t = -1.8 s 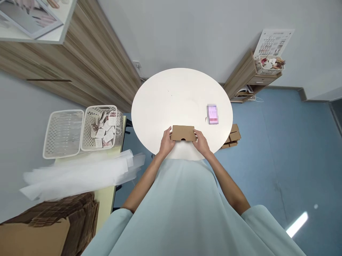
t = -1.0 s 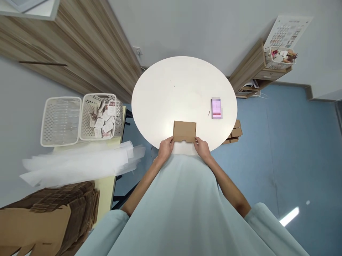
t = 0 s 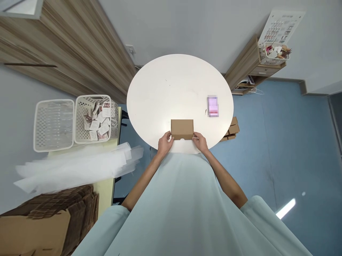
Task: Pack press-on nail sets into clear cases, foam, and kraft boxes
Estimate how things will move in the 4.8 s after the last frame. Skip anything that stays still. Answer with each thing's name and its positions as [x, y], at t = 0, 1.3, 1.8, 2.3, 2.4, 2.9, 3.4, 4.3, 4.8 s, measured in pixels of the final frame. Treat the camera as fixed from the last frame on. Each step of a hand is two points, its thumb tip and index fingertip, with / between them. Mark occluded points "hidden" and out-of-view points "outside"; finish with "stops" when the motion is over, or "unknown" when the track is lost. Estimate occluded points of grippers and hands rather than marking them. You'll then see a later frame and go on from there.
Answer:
small kraft cardboard box: [182, 129] [183, 135] [183, 136] [187, 140] [187, 141] [207, 156] [234, 153] [232, 130] [224, 130]
left hand: [173, 137]/[172, 131] [173, 135]/[172, 132] [174, 135]/[171, 133] [178, 147]/[175, 144] [179, 148]/[177, 145] [199, 166]/[195, 160] [228, 162]/[222, 157] [229, 135]/[228, 134] [221, 135]/[221, 134]
right hand: [193, 137]/[191, 132] [194, 135]/[193, 132] [193, 134]/[194, 132] [200, 143]/[199, 140] [200, 144]/[198, 142] [220, 165]/[218, 158] [248, 161]/[243, 156] [241, 132]/[239, 131] unknown

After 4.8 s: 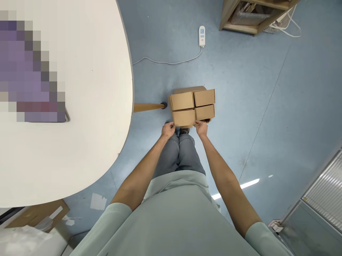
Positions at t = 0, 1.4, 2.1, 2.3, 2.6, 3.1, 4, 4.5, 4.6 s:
small kraft cardboard box: [184, 118] [181, 127] [181, 127] [181, 127] [181, 127] hidden hidden hidden hidden
left hand: [176, 128]/[177, 124] outside outside unknown

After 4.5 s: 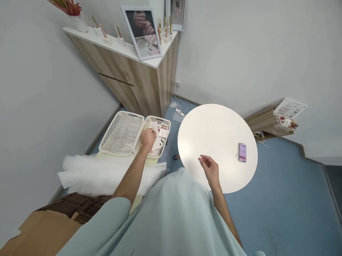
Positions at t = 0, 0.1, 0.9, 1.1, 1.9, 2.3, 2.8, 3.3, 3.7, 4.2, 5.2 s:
white card of press-on nails: hidden [159, 135] [209, 160] [209, 162] [202, 159] [202, 161] [201, 162] [200, 157] [202, 159] [199, 158] [198, 160]
right hand: [200, 159]/[200, 157] [202, 157]/[201, 155] [227, 155]/[223, 158] [226, 157]/[221, 160] [218, 157]/[216, 161] [218, 156]/[216, 160] [217, 156]/[213, 159] [214, 157]/[214, 160] [218, 156]/[217, 160] [216, 154]/[214, 158] [206, 165]/[209, 149]

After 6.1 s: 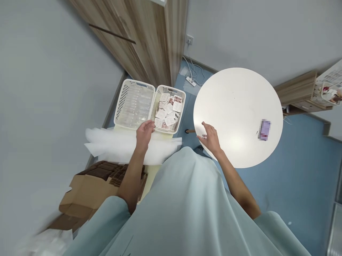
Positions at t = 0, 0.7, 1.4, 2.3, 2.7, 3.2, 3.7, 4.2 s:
clear hinged plastic case: hidden hidden [139, 100] [219, 128] [233, 133] [232, 140] [228, 146] [229, 146]
left hand: [154, 124]/[153, 121] [148, 108]/[139, 103] [149, 102]/[137, 97] [218, 137]/[205, 118] [235, 135]/[219, 126] [236, 142]/[221, 131] [232, 152]/[221, 138] [233, 151]/[222, 139]
right hand: [198, 135]/[201, 122] [189, 131]/[192, 117] [193, 132]/[196, 118] [229, 129]/[224, 133] [237, 139]/[236, 139] [236, 147]/[235, 143] [232, 155]/[230, 148] [236, 150]/[233, 150]

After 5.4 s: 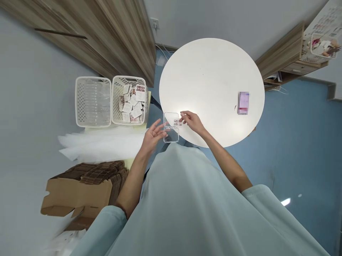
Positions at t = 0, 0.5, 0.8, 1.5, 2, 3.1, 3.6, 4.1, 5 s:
white card of press-on nails: [178, 122] [178, 123] [180, 123] [195, 121] [194, 130] [188, 132] [188, 125] [189, 126] [186, 122]
clear hinged plastic case: [171, 127] [150, 133] [152, 131] [183, 123] [193, 123] [188, 125] [187, 125] [189, 126] [186, 122]
left hand: [168, 132]/[162, 118] [144, 138]/[139, 126] [147, 136]/[143, 124] [180, 127]/[177, 114] [191, 128]/[187, 113] [183, 128]/[182, 119] [179, 121]/[180, 115] [183, 124]/[182, 114] [182, 126]/[179, 122]
right hand: [180, 115]/[179, 115] [180, 127]/[180, 120] [183, 126]/[182, 121] [198, 123]/[201, 118] [198, 130]/[200, 126] [197, 108]/[196, 114] [195, 131]/[197, 130] [197, 131]/[196, 135] [191, 127]/[192, 131]

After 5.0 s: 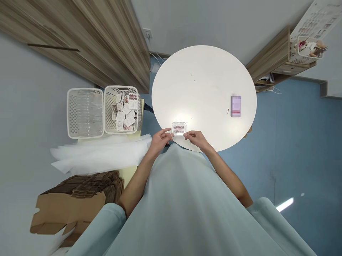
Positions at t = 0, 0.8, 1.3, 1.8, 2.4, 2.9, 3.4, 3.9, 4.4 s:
white card of press-on nails: [179, 129] [173, 127] [172, 128] [172, 128] [172, 128] [172, 128] hidden hidden hidden
clear hinged plastic case: [179, 129] [173, 126] stops
white foam sheet: hidden hidden [113, 150] [113, 150] [112, 151] [110, 151] [148, 128] [182, 119] [188, 119]
left hand: [174, 134]/[172, 129] [164, 131]/[164, 130] [121, 154]/[116, 152] [114, 161]/[114, 157] [119, 161]/[111, 159] [106, 166]/[95, 160] [143, 145]/[128, 138] [183, 129]/[179, 126] [191, 125]/[188, 123]
right hand: [183, 134]/[185, 138] [177, 131]/[178, 135] [138, 138]/[141, 140] [124, 150]/[126, 152] [121, 155]/[122, 157] [107, 162]/[111, 161] [141, 135]/[146, 136] [194, 126]/[193, 128] [202, 124]/[200, 126]

